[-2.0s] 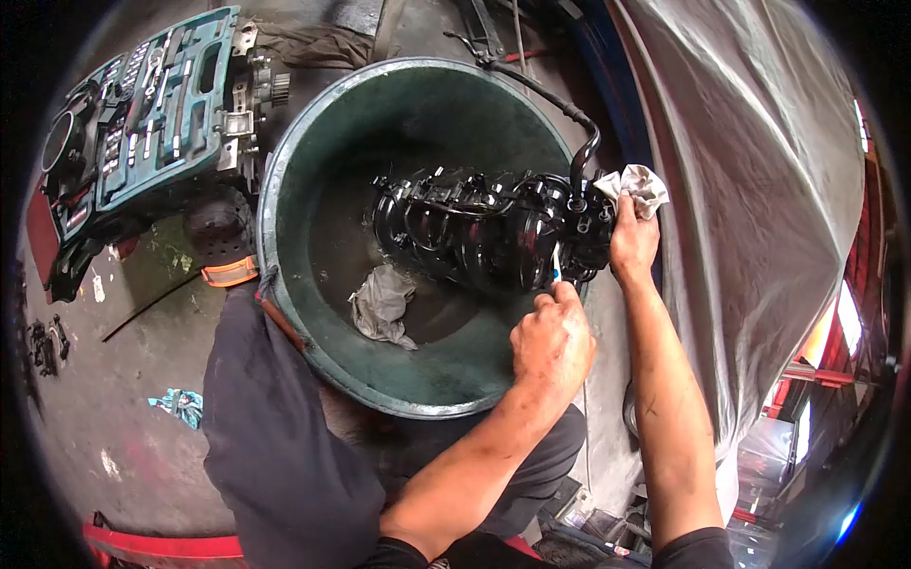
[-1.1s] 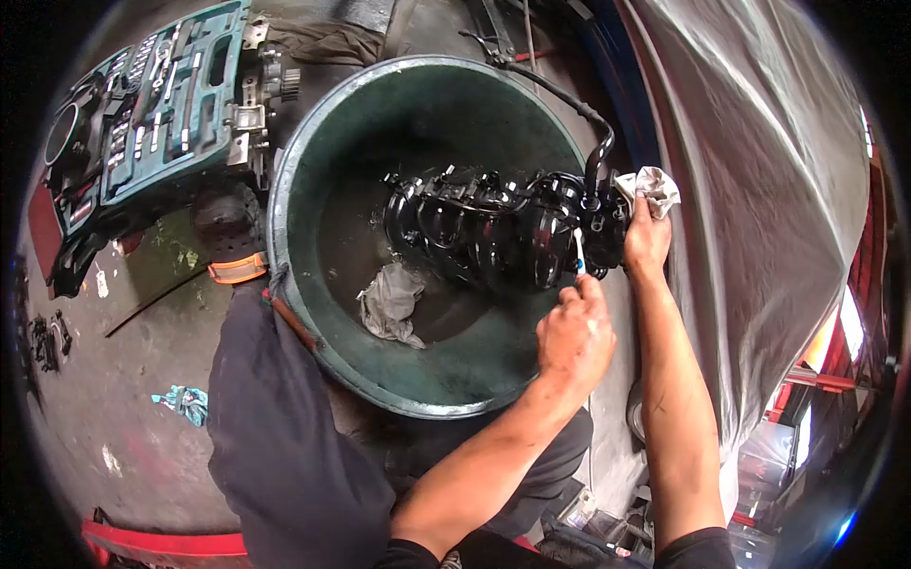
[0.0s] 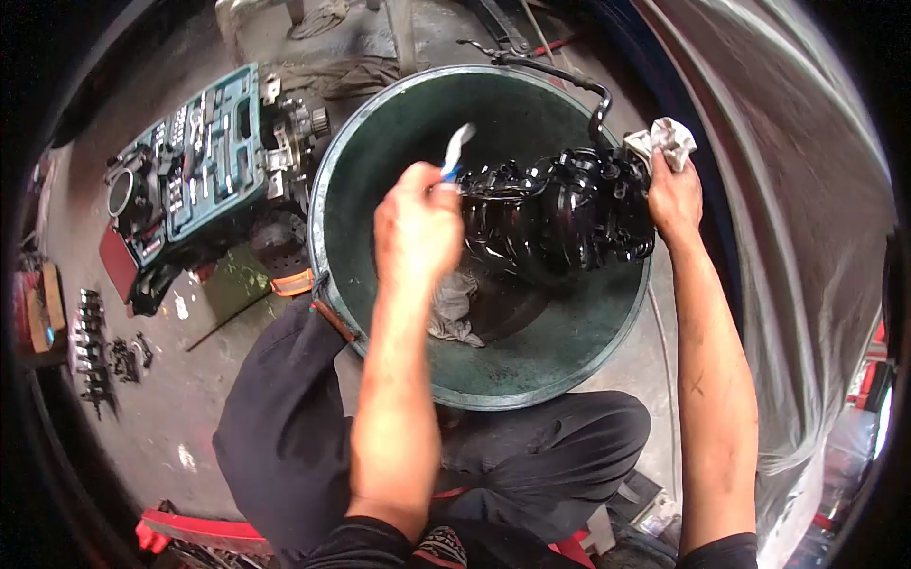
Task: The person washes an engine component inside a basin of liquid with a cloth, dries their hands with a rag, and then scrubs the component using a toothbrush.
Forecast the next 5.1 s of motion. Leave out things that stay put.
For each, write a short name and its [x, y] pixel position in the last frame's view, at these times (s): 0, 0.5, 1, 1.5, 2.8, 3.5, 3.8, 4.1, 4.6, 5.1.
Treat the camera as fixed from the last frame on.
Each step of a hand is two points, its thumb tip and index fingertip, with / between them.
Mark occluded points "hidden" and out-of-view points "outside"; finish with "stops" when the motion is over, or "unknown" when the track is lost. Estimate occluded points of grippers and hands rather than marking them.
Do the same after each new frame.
blue and white toothbrush: [451, 161] [394, 181] [421, 232] [426, 230] [415, 248] [522, 279] [588, 288] [607, 229] [629, 267] [624, 262]
black engine intake manifold: [548, 213] [560, 213] [559, 218] [532, 227] [575, 208] [568, 212] [548, 200] [536, 197] [561, 198] [586, 207]
crumpled white rag: [666, 142] [662, 146] [644, 149] [649, 198] [694, 249] [695, 244] [686, 202] [679, 190] [695, 221] [690, 218]
left hand: [452, 189]/[440, 182] [387, 201]/[378, 194] [444, 243]/[446, 246] [445, 237]/[454, 233] [422, 267]/[415, 266] [522, 313]/[508, 298] [571, 329]/[561, 309] [609, 277]/[605, 263] [618, 311]/[611, 283] [627, 279]/[616, 287]
right hand: [656, 150]/[668, 150] [657, 160]/[669, 162] [630, 162]/[664, 151] [628, 252]/[664, 189] [643, 270]/[699, 258] [662, 243]/[705, 245] [658, 205]/[696, 215] [652, 190]/[692, 200] [667, 221]/[702, 237] [667, 221]/[699, 228]

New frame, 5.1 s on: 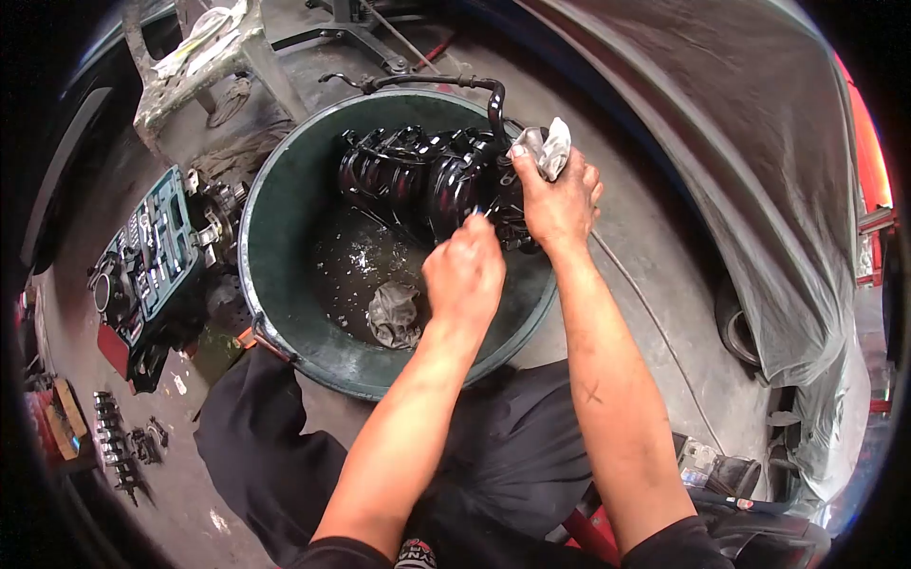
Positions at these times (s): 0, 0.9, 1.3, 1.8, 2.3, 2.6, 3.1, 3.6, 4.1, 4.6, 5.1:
blue and white toothbrush: [478, 215] [484, 195] [477, 208] [500, 223] [491, 199] [479, 208] [476, 195] [478, 191] [487, 182] [499, 200] [331, 232]
black engine intake manifold: [434, 182] [431, 180] [426, 183] [428, 185] [428, 184] [427, 181] [409, 194] [412, 182] [423, 175] [424, 179] [430, 181]
crumpled white rag: [547, 147] [563, 154] [559, 150] [564, 146] [553, 139] [551, 144] [537, 158] [537, 134] [554, 127] stops
left hand: [488, 229]/[480, 241] [486, 203]/[475, 209] [478, 220]/[467, 227] [506, 256]/[503, 251] [507, 236]/[500, 243] [482, 245]/[478, 251] [479, 238]/[472, 229] [469, 243]/[468, 232] [475, 227]/[473, 208] [494, 228]/[490, 217] [338, 259]/[328, 255]
right hand: [513, 159]/[570, 153] [527, 162]/[577, 157] [531, 158]/[571, 150] [536, 155]/[567, 155] [533, 147]/[569, 138] [528, 143]/[558, 137] [520, 172]/[546, 139] [517, 145]/[546, 121] [533, 135]/[560, 125] stops

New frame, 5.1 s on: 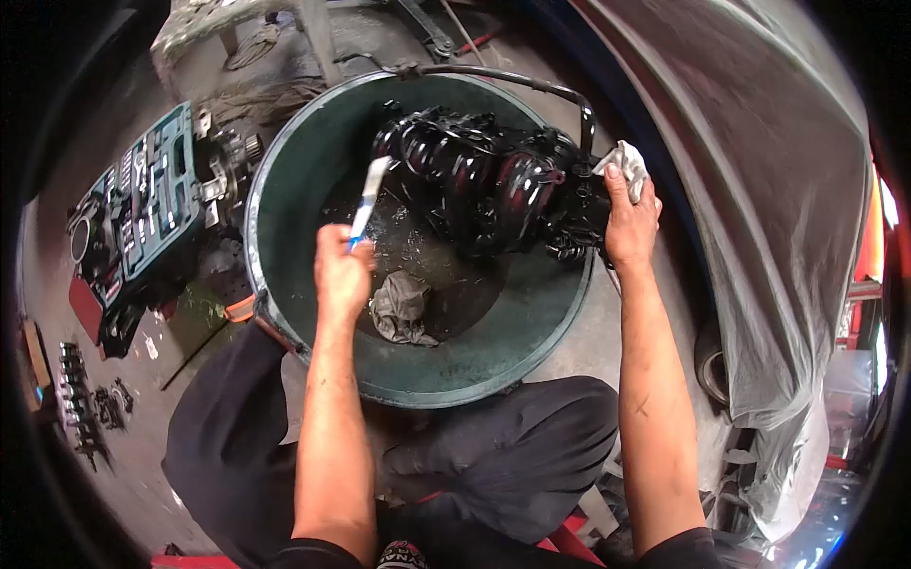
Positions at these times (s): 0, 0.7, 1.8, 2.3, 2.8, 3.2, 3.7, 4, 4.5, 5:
blue and white toothbrush: [363, 212] [478, 297] [576, 266] [568, 251] [568, 263] [570, 239] [557, 269] [561, 272] [575, 269] [552, 262]
left hand: [367, 245]/[354, 238] [476, 328]/[462, 316] [566, 292]/[564, 279] [560, 280]/[547, 277] [556, 297]/[552, 286] [537, 295]/[548, 253] [545, 308]/[542, 279] [558, 303]/[552, 280] [572, 309]/[557, 290] [533, 296]/[537, 270]

